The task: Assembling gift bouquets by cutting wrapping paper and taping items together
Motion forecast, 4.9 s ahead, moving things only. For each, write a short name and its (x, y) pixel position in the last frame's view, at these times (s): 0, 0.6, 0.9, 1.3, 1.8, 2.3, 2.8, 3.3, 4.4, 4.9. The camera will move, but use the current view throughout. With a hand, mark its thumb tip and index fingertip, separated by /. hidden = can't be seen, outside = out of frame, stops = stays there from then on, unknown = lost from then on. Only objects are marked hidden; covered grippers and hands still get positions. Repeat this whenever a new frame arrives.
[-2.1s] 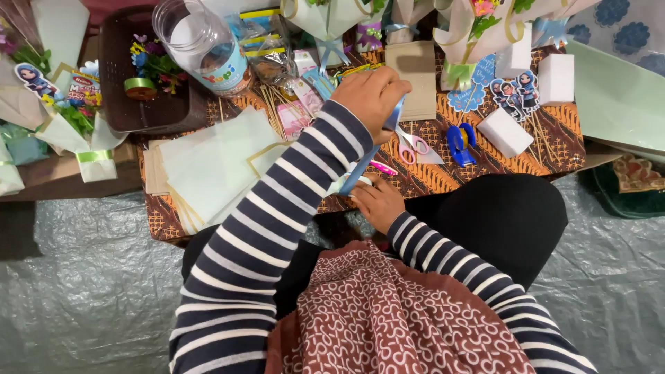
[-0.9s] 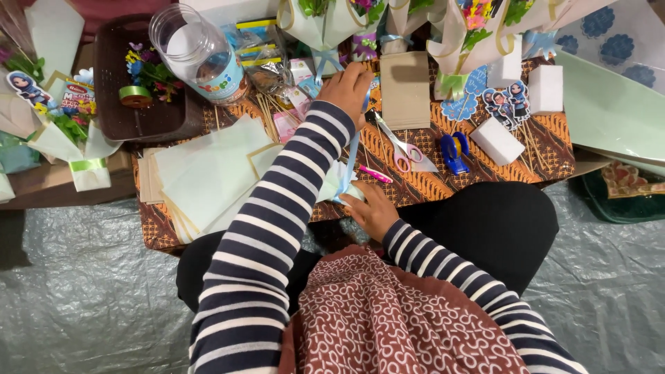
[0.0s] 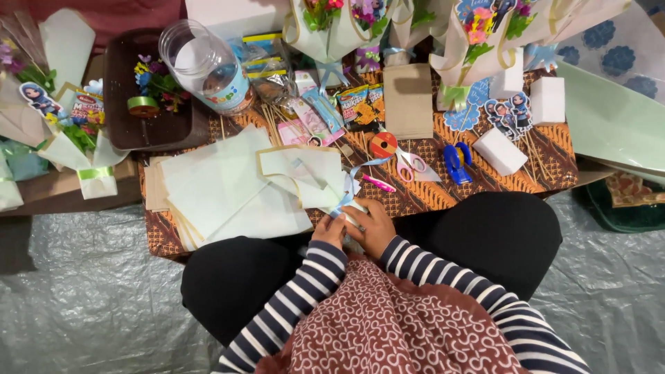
pale green gold-edged bouquet wrapper: (314, 181) (312, 180) (311, 177) (310, 175) (310, 177) (309, 183) (308, 182) (273, 175) (274, 194) (274, 195)
light blue ribbon strip: (345, 197) (346, 199) (345, 198) (343, 195) (341, 200) (339, 203) (336, 205) (323, 205) (347, 225) (344, 232)
pink-handled scissors: (405, 160) (405, 160) (400, 159) (406, 182) (401, 222) (371, 235) (370, 228) (401, 156) (404, 186) (404, 186)
left hand: (345, 213)/(334, 212) (334, 207)/(329, 220) (332, 210)/(327, 214) (329, 208)/(324, 208) (328, 208)/(323, 219) (332, 206)/(321, 227) (332, 207)/(318, 226) (306, 220)/(306, 204) (339, 234)/(335, 222) (338, 247)/(334, 227)
right hand: (345, 220)/(343, 206) (397, 183)/(395, 178) (401, 176)/(403, 166) (409, 196)/(418, 184) (409, 229)/(397, 218) (376, 241)/(366, 233) (375, 237)/(369, 226) (402, 167)/(416, 163) (346, 252)/(342, 241) (338, 256)/(341, 256)

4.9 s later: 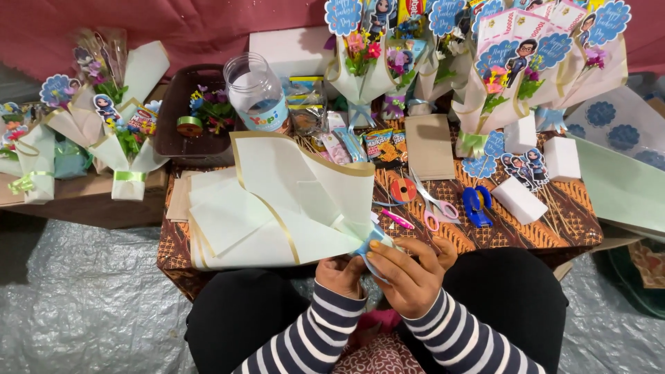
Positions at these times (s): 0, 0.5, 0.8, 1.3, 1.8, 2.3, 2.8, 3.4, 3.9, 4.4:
pale green gold-edged bouquet wrapper: (314, 202) (309, 214) (304, 217) (307, 213) (304, 218) (309, 213) (312, 214) (304, 218) (307, 216) (299, 215)
light blue ribbon strip: (371, 243) (377, 263) (372, 253) (370, 248) (377, 255) (373, 262) (381, 255) (375, 261) (371, 242) (381, 245)
right hand: (367, 258)/(370, 256) (375, 273)/(378, 264) (372, 263)/(373, 261) (377, 261)/(382, 255) (377, 262)/(380, 253) (373, 264)/(373, 259) (377, 255)/(388, 254) (370, 260)/(378, 259) (368, 263)/(387, 228) (369, 265)/(375, 238)

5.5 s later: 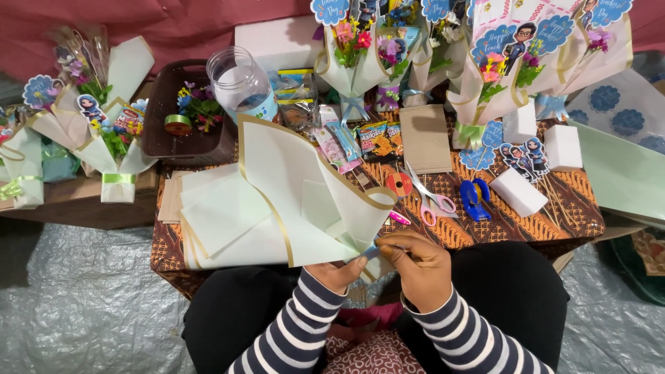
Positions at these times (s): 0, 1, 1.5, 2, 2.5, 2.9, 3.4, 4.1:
pale green gold-edged bouquet wrapper: (314, 201) (281, 327) (304, 206) (318, 183) (326, 176) (318, 180) (315, 185) (303, 192)
light blue ribbon strip: (371, 252) (365, 282) (363, 257) (362, 224) (379, 244) (369, 237) (372, 249) (370, 250)
left hand: (364, 259)/(353, 231) (341, 280)/(349, 271) (354, 264)/(351, 243) (352, 246)/(342, 225) (343, 242)/(338, 222) (351, 247)/(335, 221) (347, 244)/(334, 219) (347, 239)/(335, 215)
right hand: (382, 249)/(379, 242) (372, 285)/(369, 278) (374, 255)/(375, 222) (362, 244)/(366, 223) (372, 240)/(376, 216) (370, 245)/(365, 231) (361, 260)/(351, 241) (351, 269)/(357, 250)

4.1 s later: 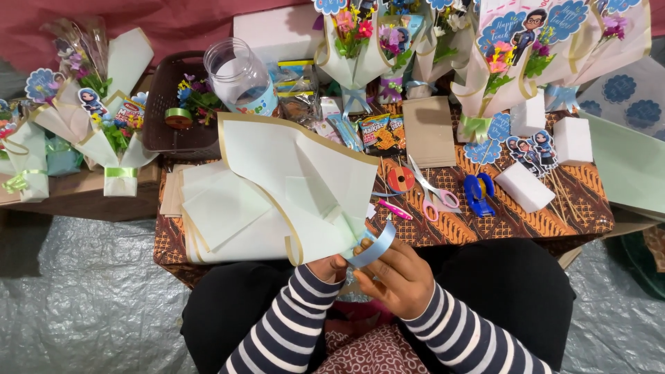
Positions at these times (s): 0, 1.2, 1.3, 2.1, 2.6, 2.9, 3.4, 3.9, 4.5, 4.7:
pale green gold-edged bouquet wrapper: (306, 189) (312, 197) (313, 197) (300, 218) (290, 231) (292, 233) (298, 220) (321, 198) (348, 182) (345, 180)
light blue ribbon strip: (375, 248) (388, 252) (390, 254) (379, 262) (382, 238) (378, 237) (370, 250) (383, 250) (390, 252) (389, 258)
left hand: (352, 236)/(341, 211) (346, 251)/(350, 244) (348, 253)/(348, 236) (356, 252)/(356, 240) (351, 248)/(362, 237) (347, 252)/(366, 245) (361, 251)/(341, 236) (355, 258)/(351, 232) (366, 257)/(348, 228) (369, 255)/(352, 226)
right hand: (355, 270)/(361, 252) (366, 257)/(372, 241) (366, 257)/(373, 240) (360, 260)/(371, 256) (368, 250)/(377, 263) (365, 252)/(374, 261) (365, 265)/(367, 257) (379, 257)/(401, 229) (369, 256)/(377, 233) (369, 251)/(377, 233)

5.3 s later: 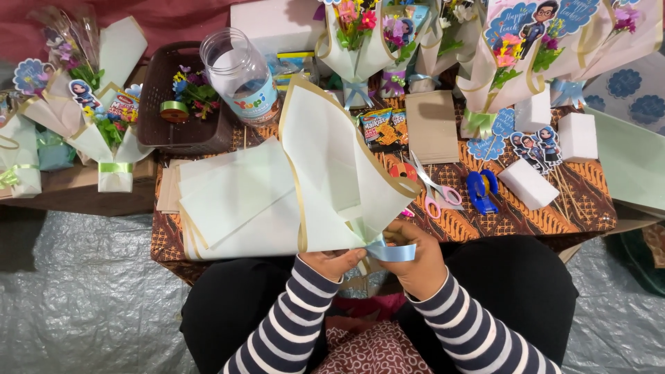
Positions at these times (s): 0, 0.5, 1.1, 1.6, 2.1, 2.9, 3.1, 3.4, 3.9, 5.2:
pale green gold-edged bouquet wrapper: (341, 179) (338, 179) (327, 183) (329, 182) (303, 205) (288, 226) (295, 251) (306, 248) (312, 193) (227, 173)
light blue ribbon strip: (391, 252) (390, 256) (381, 249) (380, 242) (372, 267) (366, 281) (361, 303) (359, 306) (380, 239) (297, 225)
left hand: (373, 251)/(359, 229) (365, 252)/(349, 223) (375, 243)/(358, 232) (361, 249)/(347, 218) (360, 259)/(358, 232) (328, 245)/(322, 222) (356, 241)/(344, 213) (355, 245)/(341, 215) (371, 268)/(353, 241) (296, 236)/(278, 221)
right hand: (369, 254)/(381, 230) (367, 257)/(378, 229) (404, 248)/(386, 227) (391, 230)/(392, 242) (383, 249)/(383, 248) (376, 262)/(368, 243) (375, 287)/(346, 264) (375, 298)/(349, 272) (363, 255)/(383, 227) (393, 206)/(391, 198)

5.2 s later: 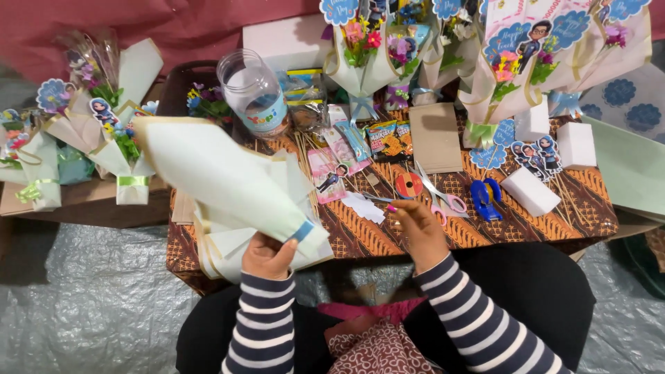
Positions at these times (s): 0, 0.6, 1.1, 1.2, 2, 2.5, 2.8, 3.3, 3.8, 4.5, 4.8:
pale green gold-edged bouquet wrapper: (234, 182) (224, 178) (137, 219) (141, 215) (522, 110) (541, 119) (543, 117) (549, 116) (462, 113) (401, 177) (406, 172)
light blue ribbon strip: (301, 232) (279, 231) (235, 233) (235, 234) (534, 189) (548, 195) (550, 194) (552, 193) (509, 197) (385, 259) (377, 248)
blue tape dispenser: (486, 198) (486, 198) (486, 198) (487, 195) (504, 208) (500, 212) (498, 213) (499, 213) (497, 187) stops
left hand: (301, 242)/(283, 228) (265, 246)/(248, 221) (224, 254)/(195, 229) (222, 254)/(191, 225) (520, 192)/(521, 167) (534, 197)/(537, 167) (536, 194)/(532, 172) (540, 193)/(530, 173) (504, 206)/(479, 181) (399, 267)/(383, 243) (390, 260)/(375, 227)
right hand: (395, 211)/(393, 203) (440, 176)/(441, 170) (450, 201)/(453, 196) (505, 202)/(508, 195) (500, 211)/(511, 200) (502, 212)/(517, 203) (502, 225)/(501, 228) (497, 228)/(500, 234) (571, 220)/(619, 172) (400, 259)/(430, 184) (391, 247)/(439, 181)

